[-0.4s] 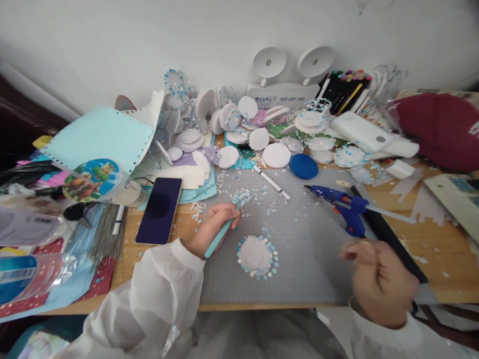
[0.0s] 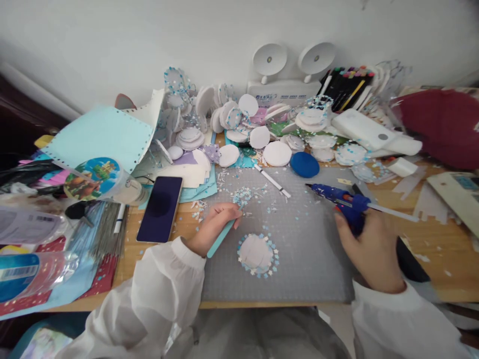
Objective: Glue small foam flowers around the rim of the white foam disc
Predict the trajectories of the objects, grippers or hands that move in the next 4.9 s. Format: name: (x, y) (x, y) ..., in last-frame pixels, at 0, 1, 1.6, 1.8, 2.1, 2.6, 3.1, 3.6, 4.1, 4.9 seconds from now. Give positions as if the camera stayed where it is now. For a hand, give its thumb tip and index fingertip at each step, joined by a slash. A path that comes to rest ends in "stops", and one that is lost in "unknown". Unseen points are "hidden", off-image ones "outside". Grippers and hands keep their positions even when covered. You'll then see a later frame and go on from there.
teal tweezers: (223, 233) (235, 239) (236, 241) (237, 241) (237, 240) (237, 241) (234, 236) (238, 237) (246, 239) (284, 209)
blue hot glue gun: (345, 200) (309, 197) (303, 201) (303, 201) (304, 200) (307, 200) (356, 205) (353, 202) stops
left hand: (240, 213)/(233, 230) (252, 220)/(243, 237) (254, 220)/(245, 239) (254, 220)/(245, 239) (254, 220)/(246, 239) (254, 220)/(246, 239) (247, 214)/(244, 232) (245, 211)/(247, 227) (243, 205)/(228, 224) (254, 241)/(233, 246)
right hand: (338, 217)/(351, 211) (298, 208)/(309, 217) (296, 211)/(308, 221) (296, 210)/(309, 220) (295, 211)/(310, 222) (297, 206)/(311, 218) (345, 215)/(356, 208) (340, 250)/(339, 241) (246, 225)/(239, 224) (279, 213)/(278, 212)

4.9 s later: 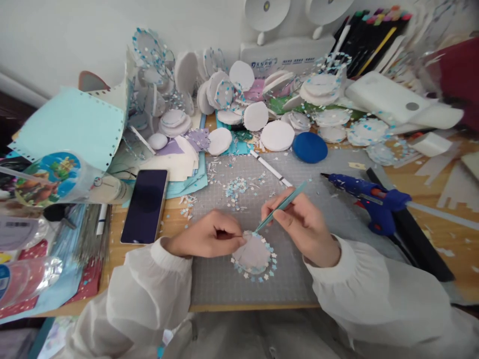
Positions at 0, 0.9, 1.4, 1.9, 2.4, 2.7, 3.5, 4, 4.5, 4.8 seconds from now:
teal tweezers: (282, 206) (277, 208) (274, 209) (273, 210) (319, 183) (304, 190) (288, 207) (281, 214) (280, 241) (280, 245)
white foam disc with flower rim: (254, 255) (254, 255) (254, 255) (254, 255) (254, 235) (254, 216) (254, 229) (253, 234) (250, 234) (248, 236)
left hand: (247, 244)/(222, 249) (247, 243)/(221, 247) (247, 243)/(220, 246) (247, 244)/(220, 246) (246, 217)/(239, 236) (239, 209)/(243, 223) (248, 255)/(252, 196) (261, 265)/(265, 206) (263, 269)/(265, 208) (262, 268)/(264, 215)
right hand: (275, 211)/(274, 210) (271, 211)/(271, 211) (269, 212)/(268, 212) (269, 211)/(267, 210) (315, 179)/(312, 183) (285, 195)/(287, 194) (266, 217)/(262, 203) (259, 224)/(264, 214) (263, 228)/(255, 231) (267, 225)/(254, 231)

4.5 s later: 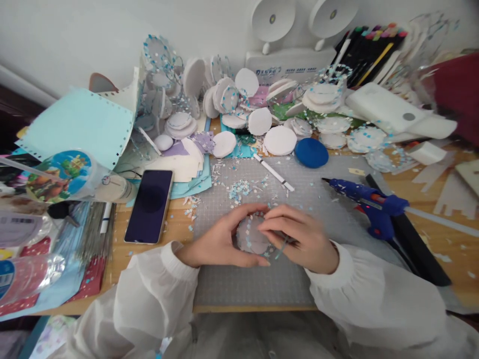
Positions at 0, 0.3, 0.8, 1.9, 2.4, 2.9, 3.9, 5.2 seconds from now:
teal tweezers: (284, 242) (284, 247) (291, 250) (288, 253) (283, 262) (289, 262) (296, 257) (306, 250)
white foam disc with flower rim: (253, 235) (251, 238) (250, 240) (248, 228) (246, 228) (247, 229) (254, 227) (261, 234)
left hand: (267, 269)/(269, 210) (267, 269)/(268, 216) (267, 265)/(271, 219) (265, 251)/(268, 206) (263, 246)/(266, 208) (265, 251)/(266, 208) (257, 238)/(261, 199) (260, 266)/(265, 202)
right hand: (267, 230)/(260, 232) (271, 227)/(259, 232) (274, 227)/(261, 234) (262, 237)/(262, 236) (263, 240)/(252, 236) (273, 238)/(255, 237) (278, 229)/(262, 231) (279, 228)/(263, 233)

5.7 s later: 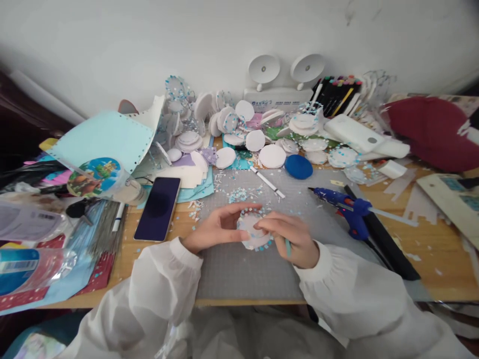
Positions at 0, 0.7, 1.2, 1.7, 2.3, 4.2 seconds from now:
teal tweezers: (288, 245) (281, 251) (311, 221) (300, 204) (298, 193) (384, 253)
white foam disc with flower rim: (254, 229) (247, 227) (248, 226) (247, 230) (250, 242) (261, 243)
left hand: (252, 240)/(263, 207) (253, 254)/(260, 208) (256, 251)/(259, 207) (255, 255)/(260, 211) (242, 262)/(265, 218) (223, 251)/(210, 260)
right hand: (269, 226)/(255, 230) (261, 235)/(249, 229) (294, 204)/(275, 202) (305, 184)/(284, 203) (286, 188)/(286, 184) (377, 254)/(364, 251)

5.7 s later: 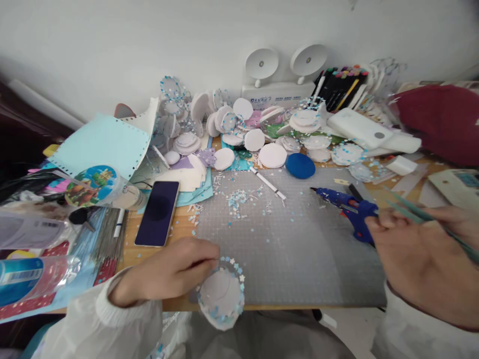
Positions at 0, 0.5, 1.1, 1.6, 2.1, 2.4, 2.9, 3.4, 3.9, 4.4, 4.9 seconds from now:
teal tweezers: hidden hidden (331, 226) (286, 216) (278, 227) (275, 227) (284, 222) (288, 202) (289, 203) (285, 208) (255, 215)
white foam disc with flower rim: (222, 293) (160, 326) (250, 272) (257, 260) stops
left hand: (218, 263)/(201, 276) (171, 287)/(171, 303) (245, 249)/(238, 261) (251, 229)/(251, 220) (250, 225)/(244, 227) (249, 226)/(239, 230) (236, 215)/(227, 222) (207, 185)/(199, 203) (193, 184)/(205, 204) (187, 186)/(204, 189) (189, 187)/(207, 185)

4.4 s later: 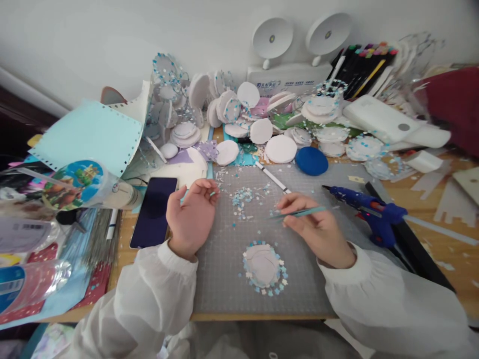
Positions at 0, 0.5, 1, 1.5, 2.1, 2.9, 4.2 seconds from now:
teal tweezers: (301, 212) (263, 218) (283, 212) (298, 218) (294, 213) (295, 208) (226, 248)
tiny blue foam flower: (233, 226) (233, 226) (246, 219) (254, 217) (253, 218) (258, 214) hidden
left hand: (186, 186)/(206, 189) (188, 187)/(208, 184) (217, 194)/(225, 196) (254, 228)/(253, 224) (253, 224)/(255, 224) (253, 224)/(255, 225) (244, 223)/(235, 242)
right hand: (286, 218)/(286, 216) (246, 222)/(255, 221) (273, 216)/(283, 215) (284, 220)/(298, 221) (285, 216)/(296, 214) (290, 209)/(302, 209) unknown

